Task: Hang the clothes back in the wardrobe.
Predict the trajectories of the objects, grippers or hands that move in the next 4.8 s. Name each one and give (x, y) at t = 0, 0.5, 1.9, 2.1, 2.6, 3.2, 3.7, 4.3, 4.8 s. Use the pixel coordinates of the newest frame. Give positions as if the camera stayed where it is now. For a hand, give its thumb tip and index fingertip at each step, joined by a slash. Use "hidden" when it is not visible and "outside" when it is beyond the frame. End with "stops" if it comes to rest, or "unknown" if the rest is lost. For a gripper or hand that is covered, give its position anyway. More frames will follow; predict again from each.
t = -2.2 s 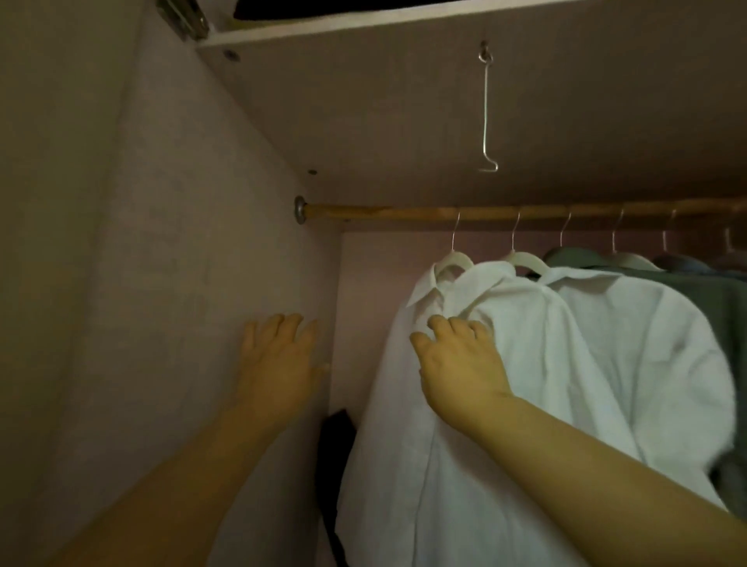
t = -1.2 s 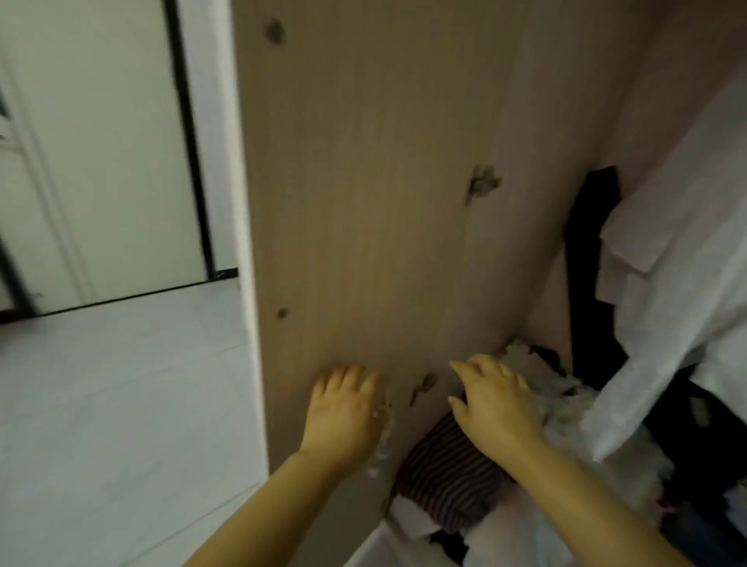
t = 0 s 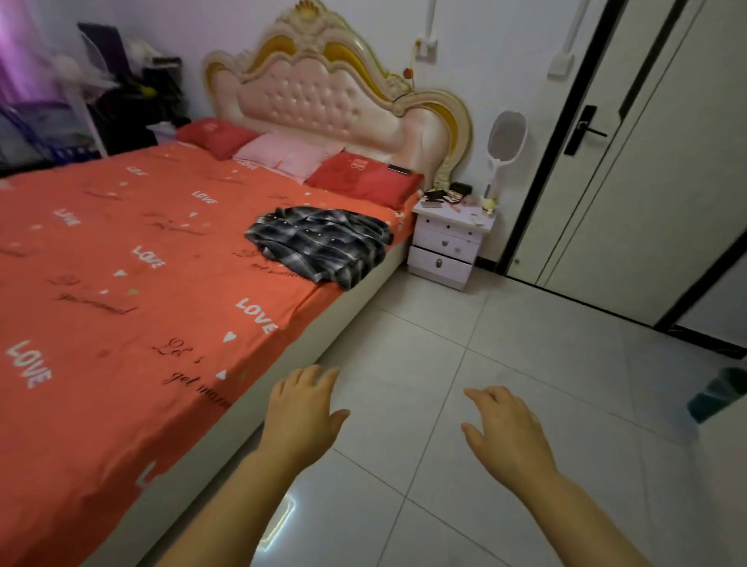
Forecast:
black plaid shirt on a hanger: (321, 243) (321, 243) (321, 243) (321, 243) (321, 243) (300, 258) (292, 218) (281, 199) (361, 270)
left hand: (351, 401)/(339, 357) (345, 275)/(333, 256) (321, 190)/(307, 186) (311, 188)/(299, 186) (284, 196)/(271, 194) (270, 220)/(257, 216) (264, 175)/(255, 171) (277, 140)/(265, 133) (394, 171)/(394, 158)
right hand: (460, 414)/(464, 379) (415, 271)/(414, 255) (341, 179)/(336, 176) (330, 181)/(326, 179) (297, 197)/(293, 196) (270, 213)/(265, 211) (275, 175)/(266, 167) (272, 141)/(260, 130) (367, 167)/(364, 158)

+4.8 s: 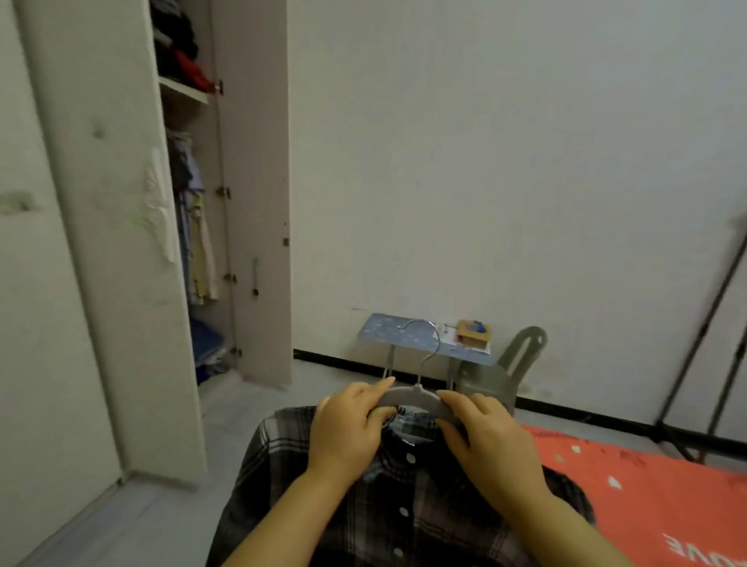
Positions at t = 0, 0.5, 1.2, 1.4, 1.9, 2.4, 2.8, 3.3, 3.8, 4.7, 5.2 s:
black plaid shirt on a hanger: (403, 503) (306, 383) (276, 305) (266, 288) (218, 256) (159, 231) (113, 195) (72, 159) (44, 143) (73, 197) (73, 197)
left hand: (391, 399)/(391, 366) (295, 289)/(294, 274) (268, 242)/(265, 233) (258, 231)/(256, 223) (213, 202)/(210, 194) (162, 178)/(157, 170) (113, 150)/(103, 139) (51, 119)/(39, 99) (15, 128)/(8, 107) (33, 139)/(18, 124) (83, 187)/(68, 177)
right hand: (437, 420)/(435, 390) (320, 296)/(321, 281) (285, 240)/(281, 233) (274, 229)/(271, 221) (234, 212)/(234, 190) (194, 198)/(184, 178) (143, 164)/(137, 144) (94, 124)/(90, 106) (67, 106)/(61, 94) (68, 141)/(58, 132) (114, 185)/(103, 177)

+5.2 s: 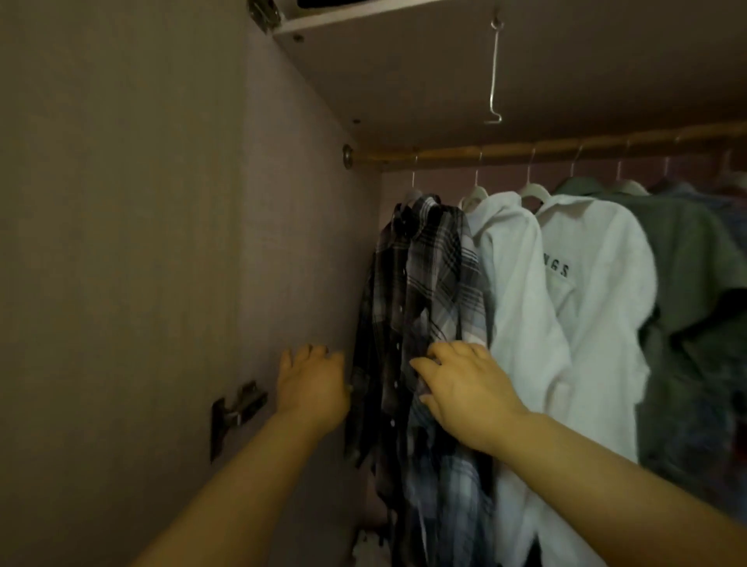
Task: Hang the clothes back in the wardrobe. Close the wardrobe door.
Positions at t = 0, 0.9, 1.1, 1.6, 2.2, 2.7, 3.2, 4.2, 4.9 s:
white ornate left wardrobe door: (117, 257) (117, 257) (117, 257) (170, 197) (281, 192) (376, 216) (399, 253) (370, 287) (558, 343)

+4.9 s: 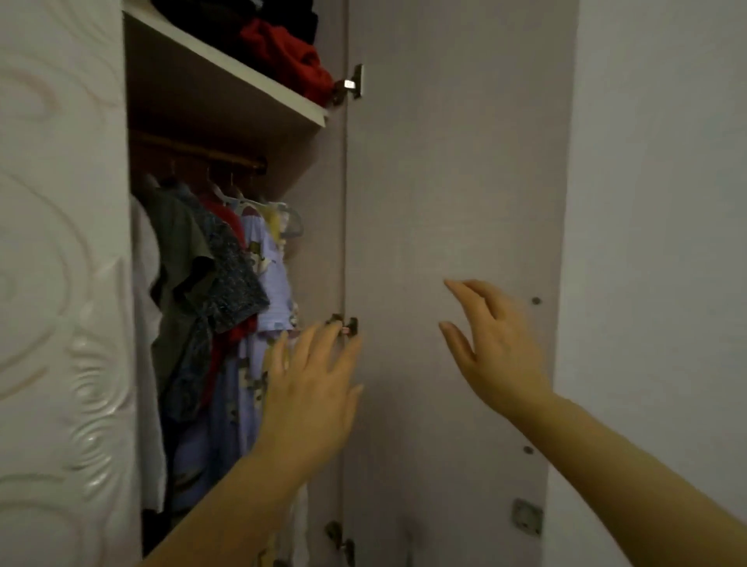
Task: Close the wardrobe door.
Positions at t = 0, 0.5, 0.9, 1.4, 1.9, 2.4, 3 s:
white ornate left wardrobe door: (64, 281) (64, 281) (64, 281) (64, 281) (64, 281) outside outside
white ornate right wardrobe door: (453, 269) (491, 233) (506, 254) (394, 258) (275, 246) (249, 248) (275, 285)
left hand: (349, 404)/(345, 352) (590, 272)/(588, 235) (562, 270)/(536, 246) (347, 276)/(345, 231) (169, 278)/(160, 247) (156, 282)/(146, 241) (155, 310)/(139, 252)
right hand: (443, 323)/(451, 283) (612, 333)/(618, 300) (563, 330)/(567, 300) (346, 381)/(359, 314) (165, 350)/(188, 317) (147, 356)/(172, 320) (166, 391)/(171, 325)

